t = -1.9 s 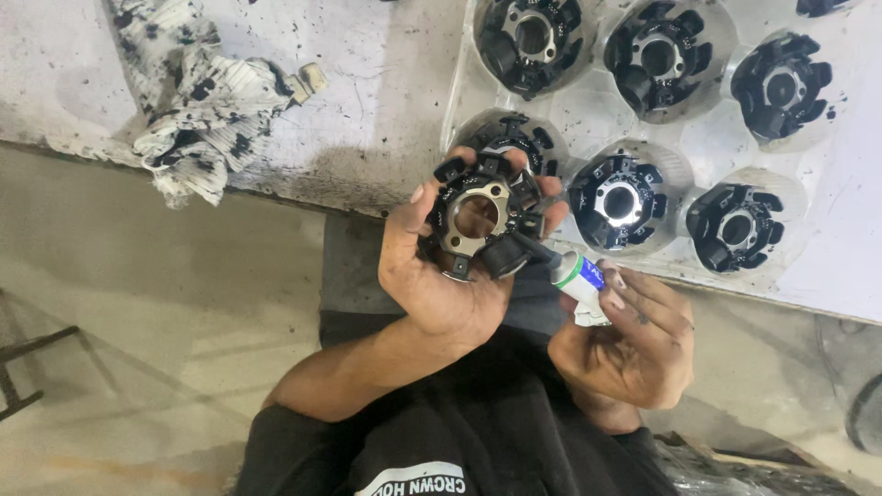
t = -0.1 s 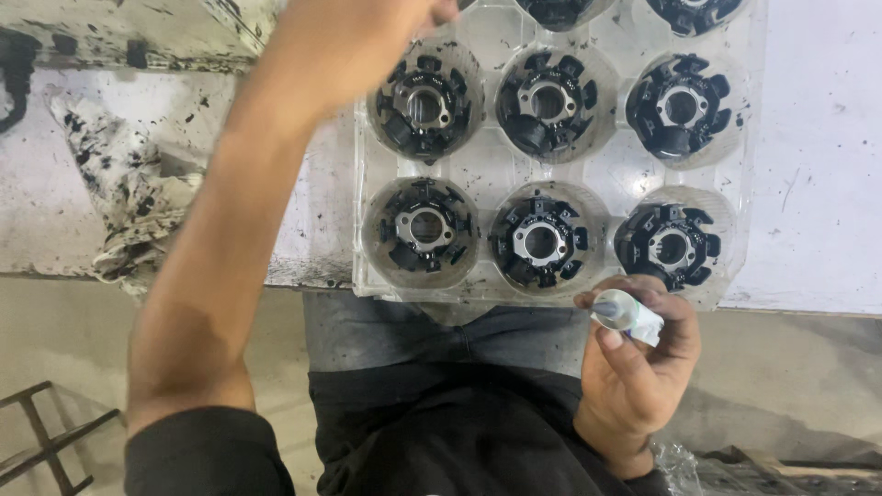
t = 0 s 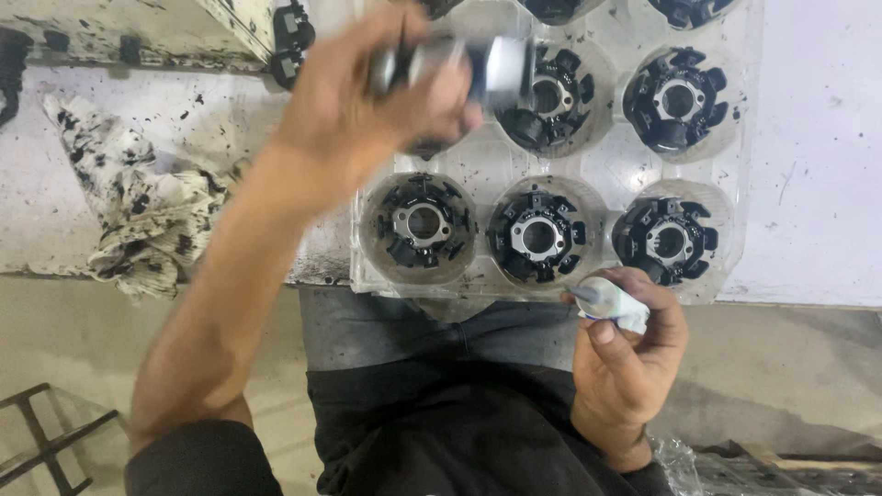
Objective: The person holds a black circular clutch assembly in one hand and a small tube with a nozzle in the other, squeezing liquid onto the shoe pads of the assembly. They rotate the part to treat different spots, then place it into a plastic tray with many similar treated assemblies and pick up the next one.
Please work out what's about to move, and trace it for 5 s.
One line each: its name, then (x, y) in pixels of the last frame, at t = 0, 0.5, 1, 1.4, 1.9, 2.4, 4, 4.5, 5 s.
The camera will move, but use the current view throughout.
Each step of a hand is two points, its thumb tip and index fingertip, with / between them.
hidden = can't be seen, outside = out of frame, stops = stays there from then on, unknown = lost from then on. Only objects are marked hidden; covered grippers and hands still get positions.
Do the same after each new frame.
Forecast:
small white tube with nozzle: (611, 303) (548, 328) (524, 345) (531, 341) (536, 339) (560, 339) (610, 277) (596, 286) (683, 300)
black circular clutch assembly: (455, 72) (411, 262) (416, 308) (428, 303) (424, 296) (432, 285) hidden hidden hidden
left hand: (450, 96)/(444, 89) (361, 259)/(405, 203) (372, 307)/(433, 266) (386, 296)/(447, 262) (369, 283)/(436, 253) (368, 266)/(417, 233) unknown
right hand: (603, 331)/(629, 294) (541, 348)/(574, 331) (522, 352)/(547, 355) (543, 348)/(556, 353) (551, 346)/(559, 352) (548, 349)/(592, 350) (600, 286)/(642, 289) (591, 300)/(639, 296) (677, 342)/(723, 314)

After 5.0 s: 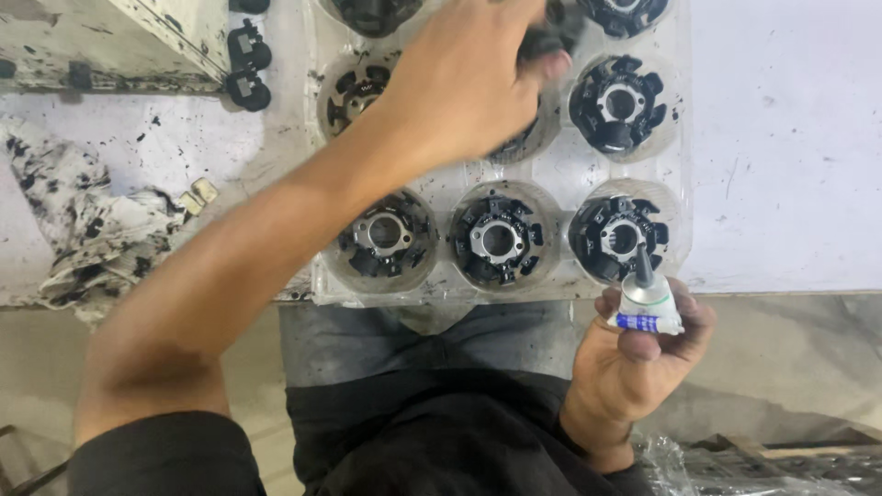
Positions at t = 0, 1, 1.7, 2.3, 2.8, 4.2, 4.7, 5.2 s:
small white tube with nozzle: (646, 300) (521, 364) (513, 362) (519, 358) (540, 347) (659, 372) (615, 334) (617, 331)
black circular clutch assembly: hidden (382, 346) (399, 338) (399, 319) (428, 302) hidden hidden hidden
right hand: (643, 342)/(685, 313) (518, 383)/(550, 391) (516, 371)/(536, 388) (532, 373)/(544, 382) (541, 356)/(573, 374) (659, 390)/(738, 376) (623, 355)/(648, 322) (622, 349)/(640, 324)

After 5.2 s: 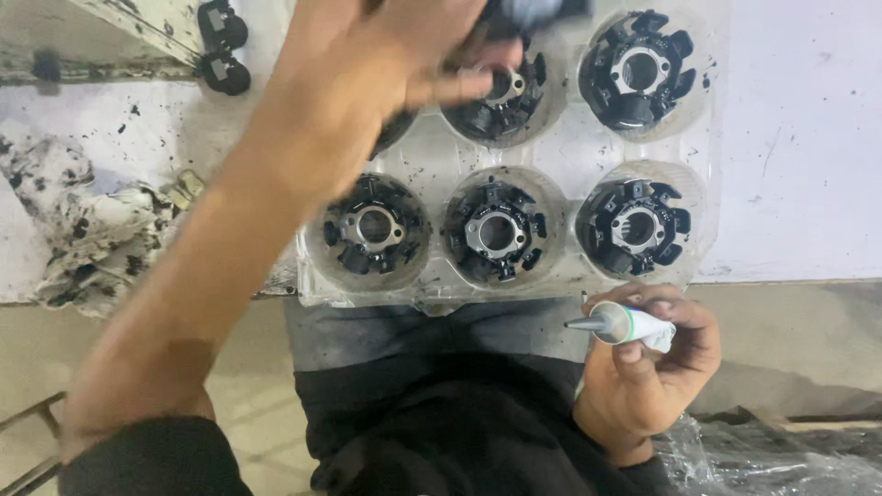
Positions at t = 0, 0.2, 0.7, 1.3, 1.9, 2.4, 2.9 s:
small white tube with nozzle: (627, 325) (592, 335) (505, 373) (489, 376) (497, 377) (534, 383) (524, 375)
black circular clutch assembly: hidden (374, 245) (361, 349) (353, 362) (357, 355) (385, 338) (397, 334)
right hand: (632, 346)/(654, 317) (587, 344)/(623, 327) (508, 383)/(537, 379) (490, 383)/(519, 392) (500, 382)/(526, 392) (525, 392)/(571, 400) (519, 388)/(559, 396)

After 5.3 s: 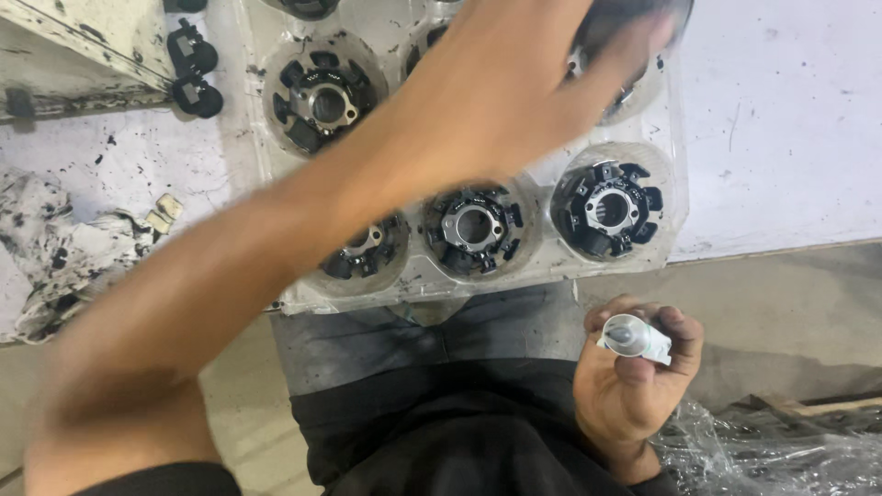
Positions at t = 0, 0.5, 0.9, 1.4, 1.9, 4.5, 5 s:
small white tube with nozzle: (635, 339) (579, 361) (533, 369) (518, 370) (526, 368) (604, 362) (650, 355)
black circular clutch assembly: (627, 25) (400, 291) (393, 348) (394, 353) (400, 338) hidden hidden
left hand: (651, 111)/(615, 59) (372, 360)/(374, 204) (325, 371)/(416, 289) (357, 377)/(423, 299) (345, 346)/(421, 290) unknown
right hand: (635, 368)/(661, 333) (581, 382)/(612, 354) (524, 386)/(570, 386) (514, 381)/(543, 390) (531, 371)/(549, 387) (603, 375)/(654, 375) (641, 363)/(700, 356)

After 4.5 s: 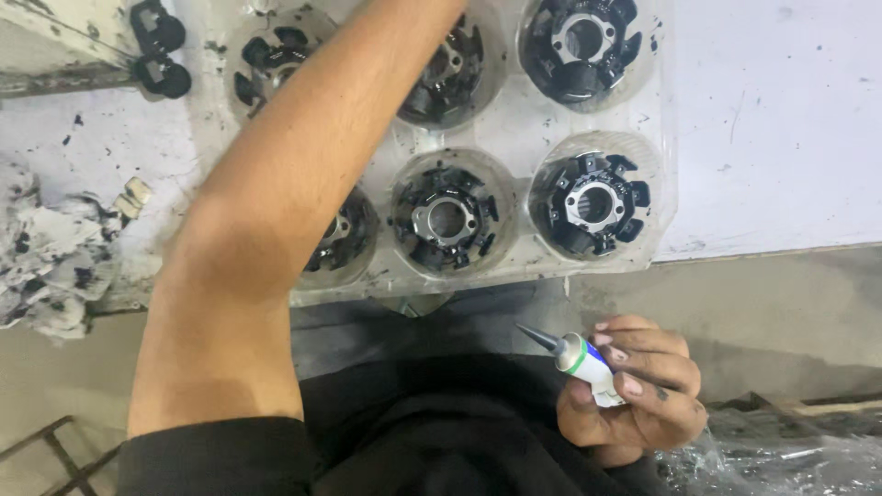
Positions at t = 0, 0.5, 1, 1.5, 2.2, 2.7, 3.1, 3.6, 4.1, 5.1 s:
small white tube with nozzle: (584, 362) (636, 355) (641, 330) (573, 335) (506, 394) (498, 405) (499, 405) (505, 399) (527, 386) (511, 385)
black circular clutch assembly: hidden hidden hidden (382, 269) (340, 395) (339, 416) (344, 393) (346, 383) (384, 339) (392, 329)
right hand: (582, 375)/(634, 378) (626, 362)/(687, 359) (627, 345)/(677, 339) (559, 358)/(606, 345) (498, 402)/(541, 406) (490, 412)/(522, 431) (492, 406)/(522, 424) (496, 402)/(530, 421) (516, 389)/(557, 401) (502, 387)/(543, 411)

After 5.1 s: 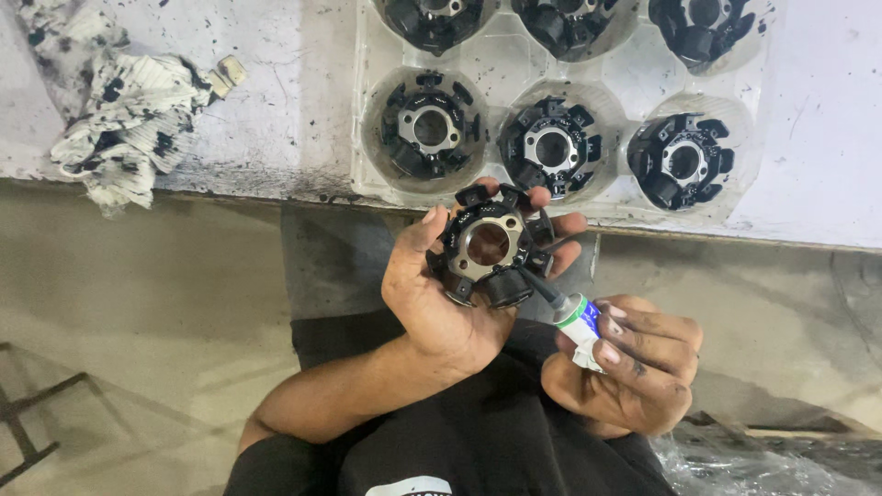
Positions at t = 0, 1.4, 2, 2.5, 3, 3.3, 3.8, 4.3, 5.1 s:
small white tube with nozzle: (579, 321) (592, 244) (595, 253) (604, 215) (603, 281) (570, 288) (550, 312) (555, 313) (573, 320)
black circular clutch assembly: hidden hidden hidden outside (466, 152) (439, 198) (470, 246) (479, 248) (461, 243)
right hand: (567, 324)/(611, 345) (569, 253)/(610, 263) (568, 261)/(608, 272) (586, 225)/(622, 242) (598, 292)/(645, 282) (549, 298)/(598, 306) (543, 324)/(573, 336) (549, 324)/(578, 337) (562, 327)/(600, 341)

